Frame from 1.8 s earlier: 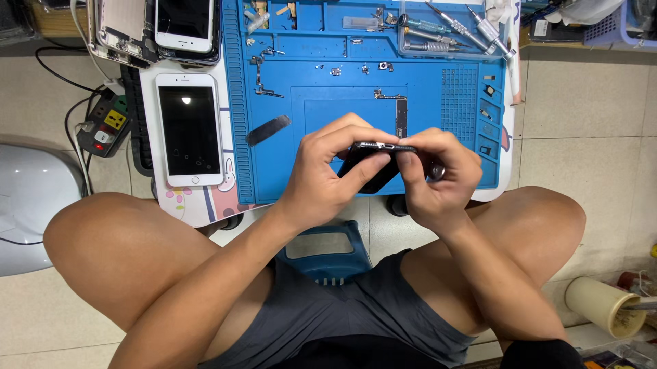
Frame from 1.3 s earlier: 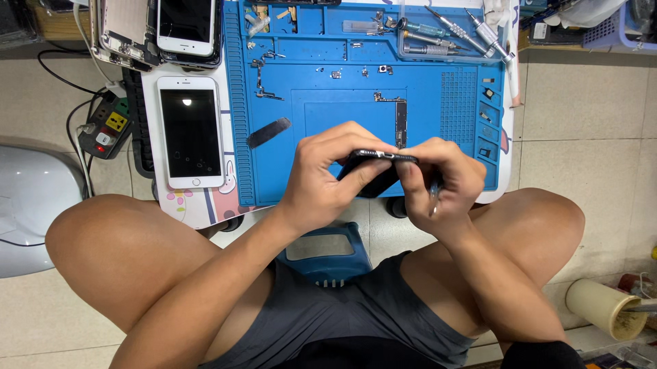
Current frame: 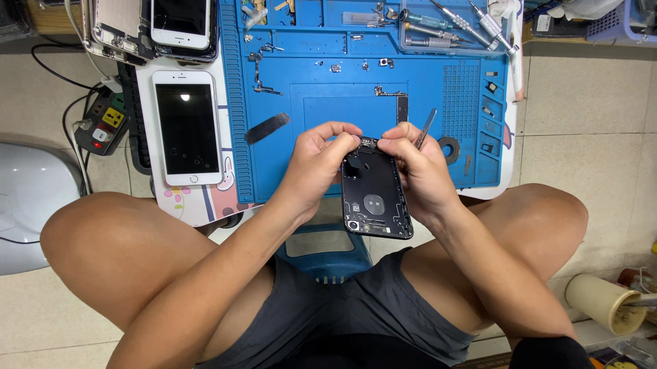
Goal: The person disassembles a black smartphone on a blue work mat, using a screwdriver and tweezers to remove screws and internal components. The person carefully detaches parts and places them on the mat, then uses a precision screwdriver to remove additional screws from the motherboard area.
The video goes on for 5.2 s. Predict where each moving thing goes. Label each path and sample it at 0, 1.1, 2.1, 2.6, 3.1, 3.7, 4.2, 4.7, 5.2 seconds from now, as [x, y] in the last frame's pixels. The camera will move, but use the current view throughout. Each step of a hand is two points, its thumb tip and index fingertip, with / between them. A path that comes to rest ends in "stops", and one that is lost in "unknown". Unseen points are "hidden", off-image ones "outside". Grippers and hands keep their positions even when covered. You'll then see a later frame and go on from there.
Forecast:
black smartphone housing: [375, 190] [363, 98] [354, 89] [363, 96] stops
curved metal tweezers: [423, 134] [446, 116] [468, 107] [460, 107] [465, 109] stops
left hand: [355, 142]/[361, 136] [336, 110]/[324, 66] [348, 109]/[347, 107] [351, 114]/[346, 113] [351, 115]/[348, 108] [351, 115]/[346, 109] [350, 116]/[342, 109] [351, 113]/[342, 115] [350, 114]/[342, 109]
right hand: [380, 144]/[385, 139] [412, 112]/[409, 103] [462, 105]/[457, 99] [449, 106]/[450, 100] [361, 168]/[363, 165] [363, 162]/[375, 171] [358, 155]/[359, 160] [428, 117]/[430, 125] [353, 176]/[360, 175]

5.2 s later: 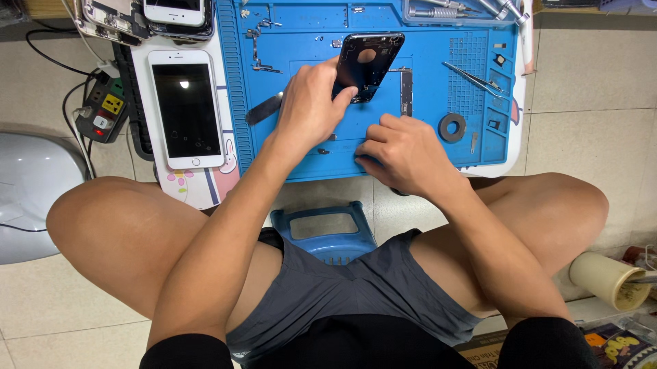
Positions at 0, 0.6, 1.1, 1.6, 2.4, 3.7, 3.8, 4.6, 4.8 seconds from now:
black smartphone housing: [366, 66] [367, 66] [367, 66] [369, 65] [369, 65] [362, 73] [359, 70] [372, 73] [378, 77]
silver precision screwdriver: [509, 7] [509, 7] [509, 7] [509, 7] [509, 7] outside outside [570, 5] [524, 51]
left hand: [353, 90]/[344, 85] [352, 89]/[342, 89] [354, 88]/[343, 87] [353, 88]/[346, 86] [355, 89]/[346, 85] [355, 94]/[349, 92] [354, 92]/[348, 95] [358, 76]/[379, 46] [364, 78]/[386, 50]
right hand: [357, 154]/[364, 153] [375, 142]/[377, 144] [379, 140]/[384, 150] [373, 131]/[383, 137] [377, 150]/[382, 152] [504, 12]/[499, 5] [493, 6]/outside outside [520, 30]/[518, 45]

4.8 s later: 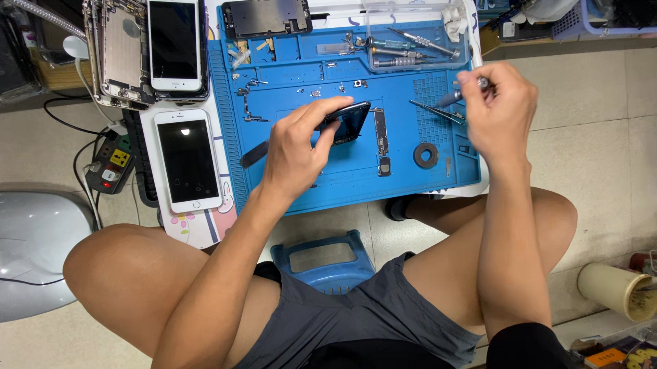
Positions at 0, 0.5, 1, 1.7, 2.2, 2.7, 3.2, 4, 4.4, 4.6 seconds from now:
silver precision screwdriver: [458, 94] [428, 102] [378, 158] [357, 170] [370, 158] [351, 195] [353, 187] [465, 93] [452, 97] [452, 119]
left hand: [336, 123]/[350, 100] [336, 132]/[352, 108] [332, 131]/[357, 106] [337, 130]/[344, 138] [329, 145]/[337, 151] [329, 140]/[337, 148] [332, 146]/[338, 147] [332, 151]/[343, 151] [337, 150]/[346, 144] [338, 150]/[347, 144]
right hand: [464, 73]/[465, 85] [417, 99]/[421, 114] [364, 170]/[363, 165] [345, 179]/[345, 173] [357, 156]/[357, 168] [351, 193]/[352, 190] [352, 191]/[350, 185] [475, 73]/[457, 88] [447, 96]/[444, 83] [457, 123]/[451, 119]

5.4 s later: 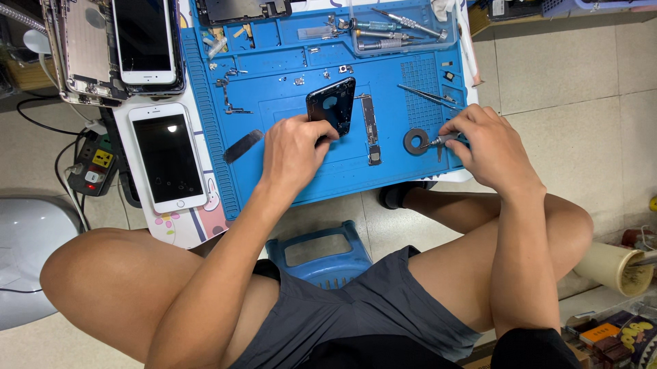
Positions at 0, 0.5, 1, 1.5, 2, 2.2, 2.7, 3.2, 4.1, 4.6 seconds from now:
curved metal tweezers: [428, 96] [428, 96] [428, 96] [428, 96] [425, 97] [452, 70] [388, 181] [365, 184] [366, 179] [383, 160]
silver precision screwdriver: [448, 139] [451, 141] [451, 154] [441, 154] [432, 163] stops
right hand: [448, 142]/[444, 136] [457, 146]/[454, 129] [457, 159]/[454, 151] [440, 162]/[446, 143] [433, 102]/[435, 98] [448, 90]/[453, 89] [372, 176]/[377, 162] [348, 183]/[351, 180] [349, 174]/[348, 177] [362, 156]/[361, 161]

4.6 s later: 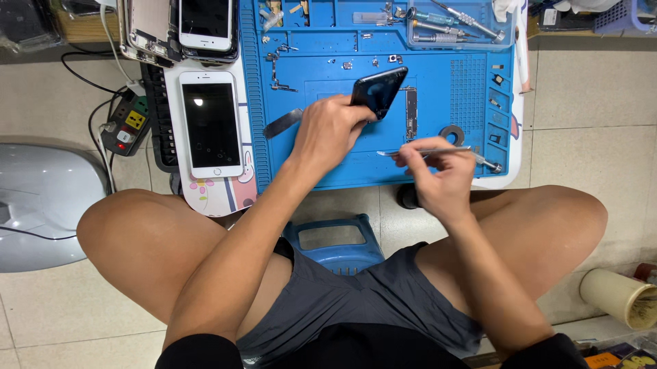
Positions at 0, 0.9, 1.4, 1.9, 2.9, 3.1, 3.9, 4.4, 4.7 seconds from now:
black smartphone housing: [377, 92] [361, 92] [358, 93] [357, 92] [357, 92] [357, 92] [360, 85] [354, 90] [355, 89]
curved metal tweezers: [427, 152] [430, 105] [441, 106] [436, 147] [428, 151] [429, 151] [431, 122] [398, 126] [395, 125]
left hand: [361, 120]/[372, 122] [373, 124]/[380, 119] [374, 122]/[379, 120] [376, 123]/[382, 117] [376, 121]/[382, 116] [376, 121]/[382, 115] [358, 121]/[373, 107] [345, 119]/[359, 119] [345, 118]/[356, 120]
right hand: [402, 147]/[400, 151] [405, 107]/[401, 113] [415, 106]/[412, 112] [405, 132]/[402, 133] [398, 137]/[394, 136] [398, 135]/[393, 135] [407, 118]/[405, 115] [380, 122]/[377, 122] [377, 121]/[374, 121]

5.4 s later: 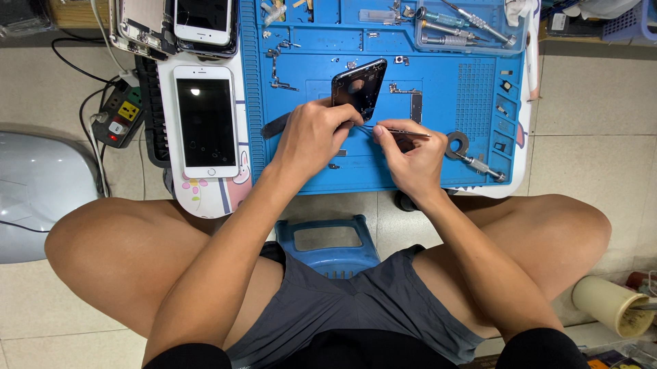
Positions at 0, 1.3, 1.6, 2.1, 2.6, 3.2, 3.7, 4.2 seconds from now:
black smartphone housing: [358, 90] [371, 94] [369, 91] [368, 90] [370, 91] [371, 90] stops
curved metal tweezers: [397, 131] [456, 99] stops
silver precision screwdriver: [479, 166] [479, 166] [479, 166] [503, 168] [520, 147] [442, 136] [386, 108] [375, 105]
left hand: [348, 119]/[360, 122] [354, 123]/[368, 123] [354, 122]/[367, 122] [348, 125]/[360, 131] [347, 125]/[359, 132] [352, 123]/[355, 134] stops
right hand: [378, 123]/[376, 124] [466, 103]/[461, 99] [473, 107]/[474, 101] [484, 173]/[488, 169] [496, 152]/[498, 149] [425, 125]/[426, 122] [381, 109]/[389, 110] [381, 104]/[387, 107]

